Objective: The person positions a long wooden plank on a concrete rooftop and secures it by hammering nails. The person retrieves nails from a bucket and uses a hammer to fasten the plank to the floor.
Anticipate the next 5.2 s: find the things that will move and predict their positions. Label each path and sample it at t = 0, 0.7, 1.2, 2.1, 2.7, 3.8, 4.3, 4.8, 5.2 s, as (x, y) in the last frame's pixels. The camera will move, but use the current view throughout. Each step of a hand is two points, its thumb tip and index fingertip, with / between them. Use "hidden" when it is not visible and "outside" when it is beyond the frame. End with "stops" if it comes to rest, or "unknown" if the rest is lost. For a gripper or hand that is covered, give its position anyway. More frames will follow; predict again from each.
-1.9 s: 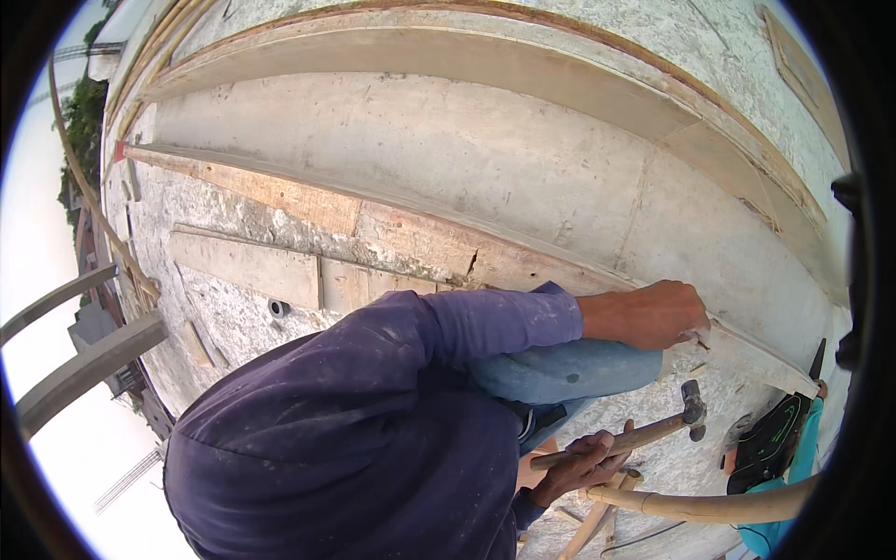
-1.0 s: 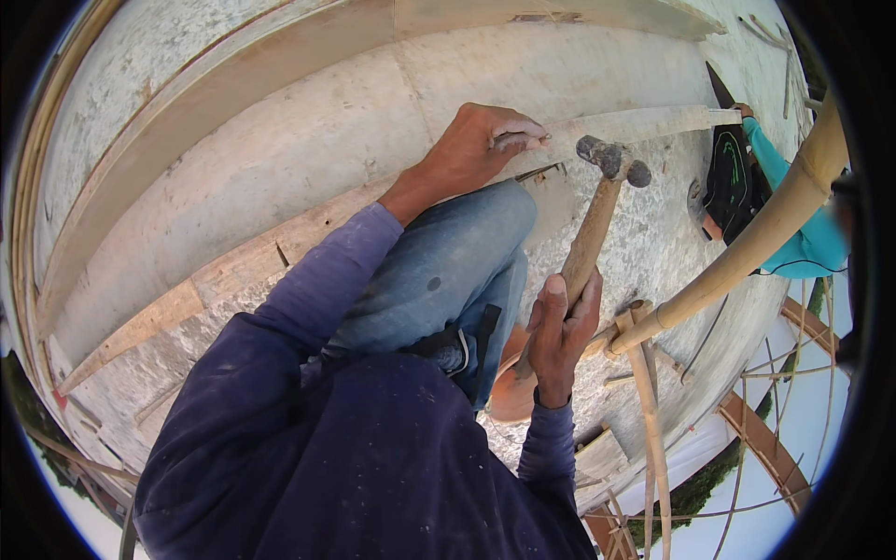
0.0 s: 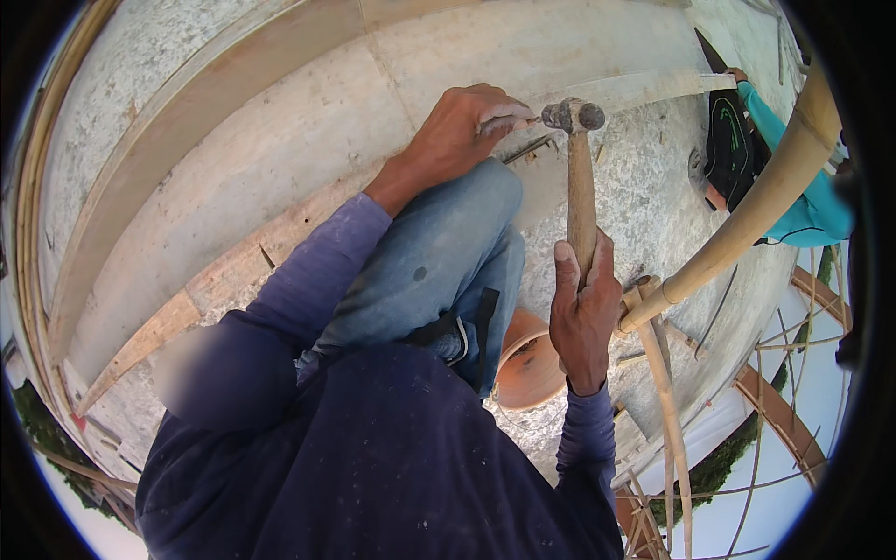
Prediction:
wooden-handled ball-peen hammer: (581, 199) (621, 225) (620, 62) (618, 82) (605, 74) (571, 191) (569, 193) (574, 189) (568, 198)
long wooden formwork plank: (315, 217) (352, 207) (362, 209) (364, 218) (361, 223) (348, 195) stops
metal nail: (532, 120) (516, 130) stops
left hand: (512, 125)/(531, 111) (478, 177)/(466, 124) (473, 155)/(475, 133) (481, 163)/(480, 135) (480, 164)/(480, 134) (476, 155)/(466, 123) (478, 157)/(466, 125) (467, 149)/(467, 125) (467, 150)/(469, 124)
right hand: (565, 250)/(584, 228) (596, 257)/(594, 247) (650, 115)/(655, 84) (664, 104)/(651, 76) (648, 110)/(648, 82) (564, 248)/(578, 233) (563, 254)/(574, 248) (570, 254)/(583, 247) (605, 262)/(619, 247)

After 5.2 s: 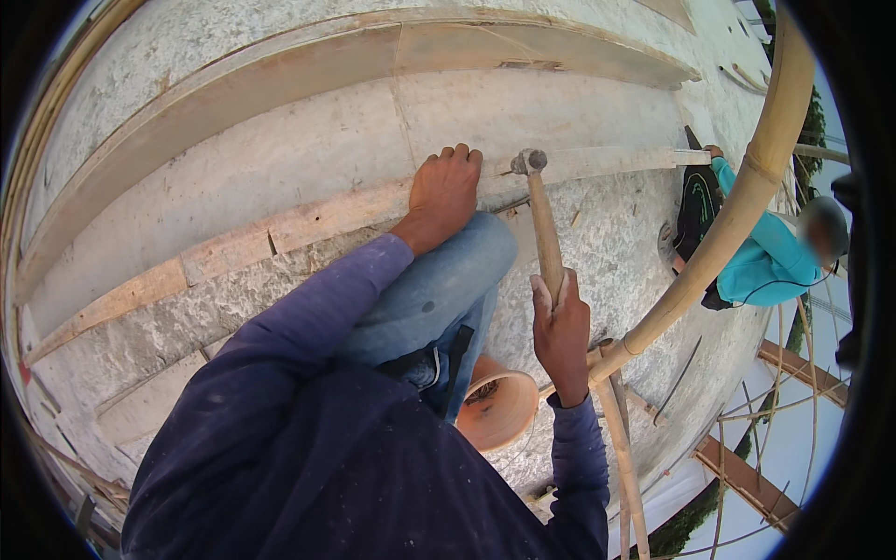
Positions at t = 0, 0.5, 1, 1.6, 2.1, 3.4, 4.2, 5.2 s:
wooden-handled ball-peen hammer: (545, 228) (537, 234) (542, 231) (706, 235) (751, 258) (575, 216) (541, 227) (521, 316)
right hand: (573, 282)/(585, 275) (545, 273)/(566, 259) (533, 275)/(552, 274) (641, 300)/(632, 295) (670, 307)/(656, 291) (565, 273)/(572, 276) (526, 262)/(539, 266) (493, 335)/(490, 341)

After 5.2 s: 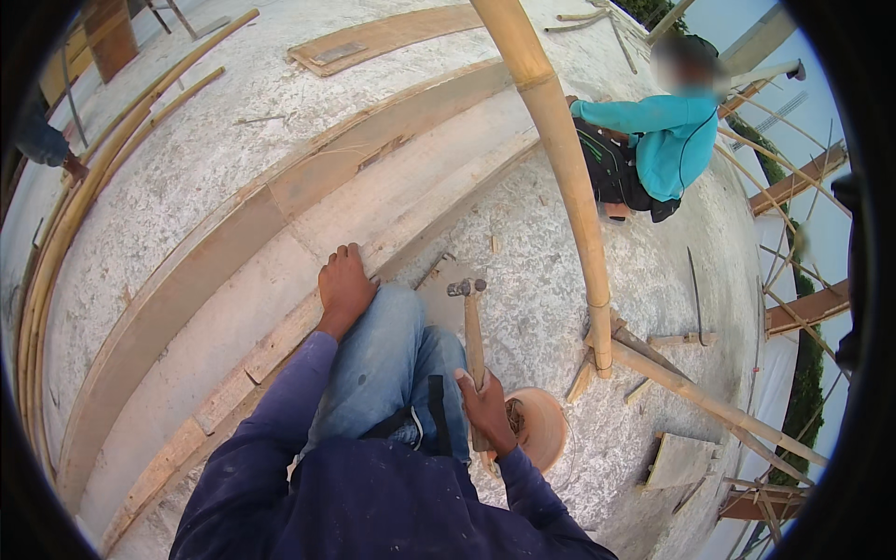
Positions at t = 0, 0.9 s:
wooden-handled ball-peen hammer: (475, 343) (479, 371)
long wooden formwork plank: (297, 329) (272, 306)
left hand: (375, 281)/(354, 258) (362, 262)/(333, 237)
right hand: (459, 370)/(465, 378) (459, 390)/(469, 383)

